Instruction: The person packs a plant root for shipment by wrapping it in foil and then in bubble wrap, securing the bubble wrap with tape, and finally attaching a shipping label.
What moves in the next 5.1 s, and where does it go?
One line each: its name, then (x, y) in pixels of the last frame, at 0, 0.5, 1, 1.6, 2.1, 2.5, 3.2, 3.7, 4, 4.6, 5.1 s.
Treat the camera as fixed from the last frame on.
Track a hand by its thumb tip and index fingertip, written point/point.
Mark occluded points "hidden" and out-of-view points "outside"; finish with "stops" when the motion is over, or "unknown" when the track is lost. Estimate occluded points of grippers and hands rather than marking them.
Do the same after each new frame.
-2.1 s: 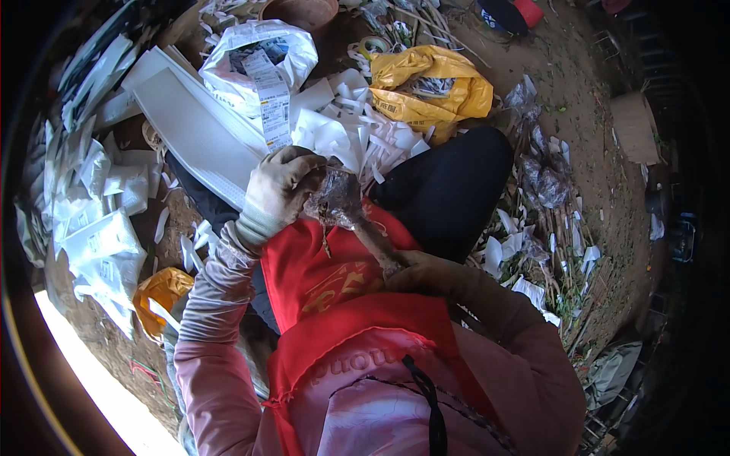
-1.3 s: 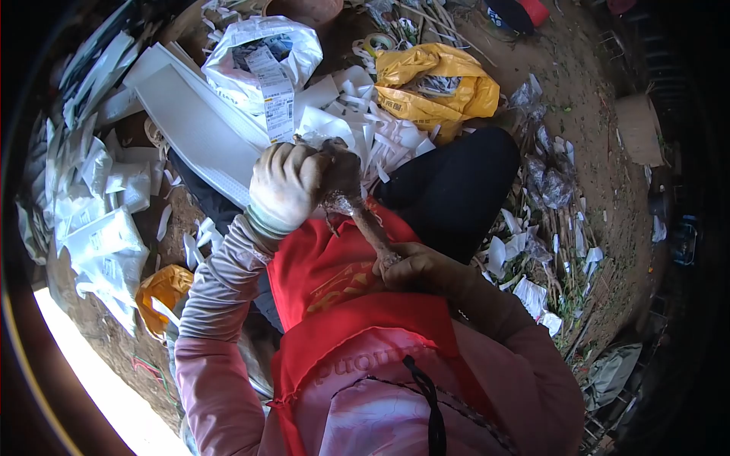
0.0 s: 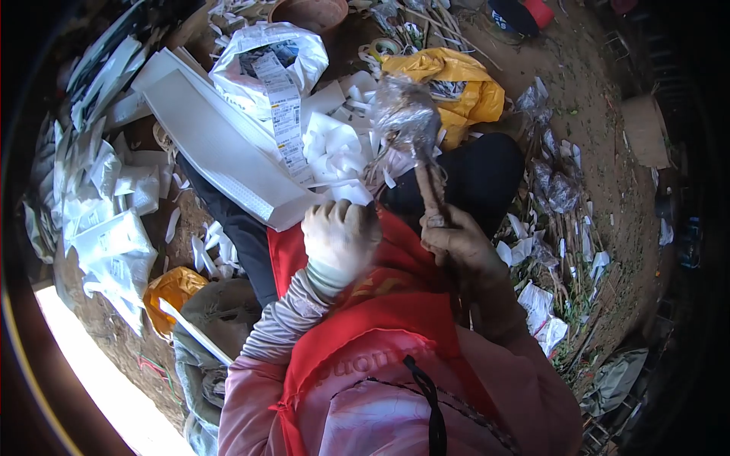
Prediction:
plant with plastic-wrapped root ball: (417, 148) (423, 158) (399, 176) (394, 181) (387, 183) (380, 185) (397, 175) (344, 195) (300, 212) (308, 212) (292, 232)
white bubble mailer: (219, 148) (219, 148) (219, 148) (219, 148) (219, 148) (219, 148) (219, 148) (212, 141) (198, 125) (187, 171) (160, 187)
left hand: (367, 216)/(360, 216) (320, 101)/(341, 70) (331, 114)/(348, 99) (333, 129)/(344, 98) (325, 129)/(337, 111) (275, 96)/(294, 102) (321, 91)/(333, 85) (262, 187)/(258, 182) (238, 178)/(234, 166) (241, 208)/(236, 195) (248, 226)/(231, 205)
right hand: (431, 235)/(430, 226) (435, 249)/(441, 236) (427, 265)/(437, 247) (419, 271)/(432, 252) (416, 274)/(424, 256) (413, 272)/(422, 254) (426, 253)/(444, 236) (393, 259)/(393, 248) (347, 263)/(351, 253) (349, 260)/(357, 245) (313, 266)/(325, 255)

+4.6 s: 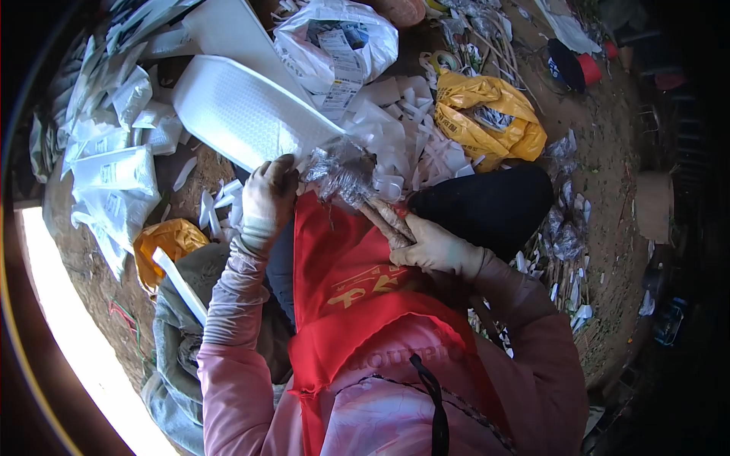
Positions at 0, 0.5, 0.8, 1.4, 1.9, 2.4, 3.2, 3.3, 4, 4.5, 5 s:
plant with plastic-wrapped root ball: (362, 197) (343, 213) (334, 216) (334, 217) (330, 221) (339, 210) (327, 218) (332, 217) (321, 205) (299, 189) (367, 256)
white bubble mailer: (249, 116) (212, 123) (217, 115) (225, 111) (231, 111) (239, 111) (212, 146) (208, 164) (215, 169) (214, 159) (202, 160)
left hand: (293, 174)/(291, 159) (292, 194)/(283, 168) (263, 197)/(241, 182) (260, 190)/(258, 181) (276, 185)/(275, 177) (296, 186)/(301, 180) (264, 205)/(263, 214) (286, 213)/(284, 219) (225, 178)/(203, 164) (363, 189)/(360, 183) (287, 188)/(279, 180)
right hand: (393, 255)/(400, 243) (359, 253)/(369, 245) (348, 246)/(348, 243) (349, 246)/(349, 247) (346, 254)/(345, 256) (358, 241)/(351, 241) (334, 245)/(339, 237) (332, 243)/(341, 232) (339, 231)/(352, 208) (333, 232)/(333, 217) (320, 238)/(329, 216)

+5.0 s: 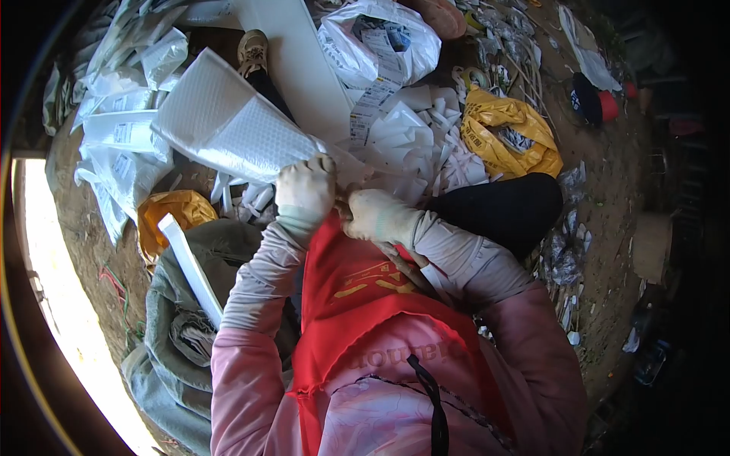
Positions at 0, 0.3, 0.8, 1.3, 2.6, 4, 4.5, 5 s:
plant with plastic-wrapped root ball: (394, 251) (371, 225) (378, 231) (394, 248) (398, 209) hidden hidden hidden
white bubble mailer: (242, 128) (243, 118) (259, 146) (264, 151) (284, 113) (296, 136) (305, 151) (300, 149)
left hand: (323, 172)/(317, 163) (290, 193)/(275, 149) (305, 201)/(305, 192) (309, 206)/(295, 163) (353, 181)/(352, 168) (329, 203)/(339, 185) (342, 233)/(350, 213) (343, 236)/(337, 217)
right hand: (349, 227)/(360, 207) (341, 213)/(345, 206) (358, 220)/(359, 187) (483, 349)/(492, 314) (420, 245)/(416, 237) (321, 221)/(323, 208) (381, 224)/(372, 206) (369, 234)/(370, 217)

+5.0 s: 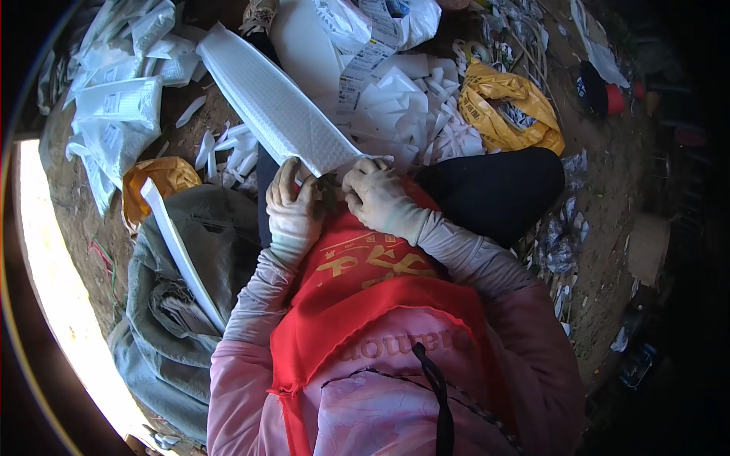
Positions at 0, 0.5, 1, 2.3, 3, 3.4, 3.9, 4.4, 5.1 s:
white bubble mailer: (279, 105) (277, 106) (284, 111) (281, 116) (276, 120) (266, 110) (261, 104) (262, 120) (251, 91)
strip of shipping labels: (363, 63) (363, 63) (363, 63) (363, 63) (363, 63) (363, 63) (363, 63) (368, 58) (380, 23)
left hand: (322, 199)/(315, 177) (315, 196)/(315, 178) (326, 201)/(325, 189) (317, 207)/(311, 197) (308, 219)/(308, 205) (260, 200)/(270, 203) (275, 177)/(267, 172) (263, 190)/(282, 183) (387, 43)/(391, 55)
right hand: (350, 198)/(352, 179) (365, 200)/(361, 199) (336, 215)/(331, 205) (319, 213)/(316, 207) (363, 156)/(326, 156) (323, 130)/(334, 123) (305, 148)/(322, 111) (354, 74)/(350, 87) (415, 43)/(413, 25)

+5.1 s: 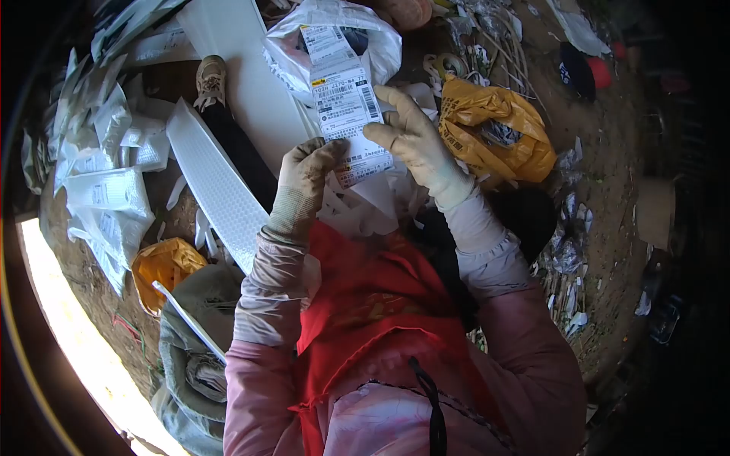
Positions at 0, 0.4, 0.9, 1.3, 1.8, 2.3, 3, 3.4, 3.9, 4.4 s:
white bubble mailer: (225, 192) (225, 192) (224, 212) (227, 209) (212, 211) (210, 227) (68, 228) hidden hidden hidden
strip of shipping labels: (336, 74) (337, 81) (304, 103) stops
single shipping label: (363, 160) (358, 186) (262, 200) (219, 208) (198, 218) (171, 239) hidden hidden hidden hidden
left hand: (339, 141)/(348, 146) (340, 165)/(342, 156) (319, 260)/(311, 230) (352, 247)/(347, 224) (308, 301)/(296, 275) (211, 274)/(219, 261) (94, 314)/(76, 286) (186, 127)/(180, 115) (282, 171)/(266, 143) (264, 151)/(266, 136)
right hand: (370, 132)/(365, 99) (389, 186)/(380, 174) (510, 83)/(482, 20) (209, 197)/(200, 170) (253, 269)/(230, 256) (259, 294)/(236, 258) (320, 319)/(307, 286) (497, 143)/(494, 142) (499, 138)/(503, 141) (428, 63)/(423, 54)

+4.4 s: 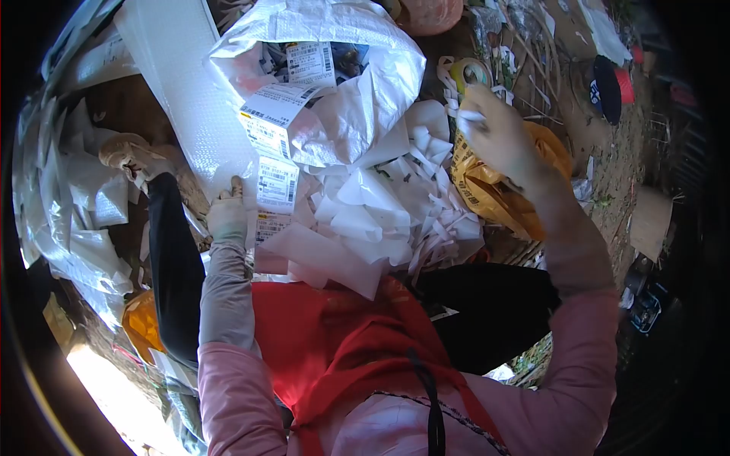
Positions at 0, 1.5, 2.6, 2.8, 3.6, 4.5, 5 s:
white bubble mailer: (196, 103) (249, 245) (209, 258) (229, 273) (185, 271) stops
small packet: (470, 117) (336, 320) hidden hidden hidden hidden hidden
plant with plastic-wrapped root ball: hidden hidden (464, 311) (500, 314) (349, 410) (372, 346) (382, 418)
pruning shears: hidden hidden hidden hidden hidden (523, 196) (453, 407)
left hand: (235, 203)/(234, 180) (325, 342)/(308, 317) (244, 364)/(238, 332) (278, 373)/(270, 344) (384, 415)/(393, 389) (386, 372)/(409, 351) (408, 431)/(421, 416)
right hand: (468, 123)/(463, 108) (340, 325)/(336, 308) (463, 326)/(469, 318) (492, 339)/(496, 329) (408, 433)/(416, 408) (534, 202)/(539, 193) (444, 424)/(427, 408)

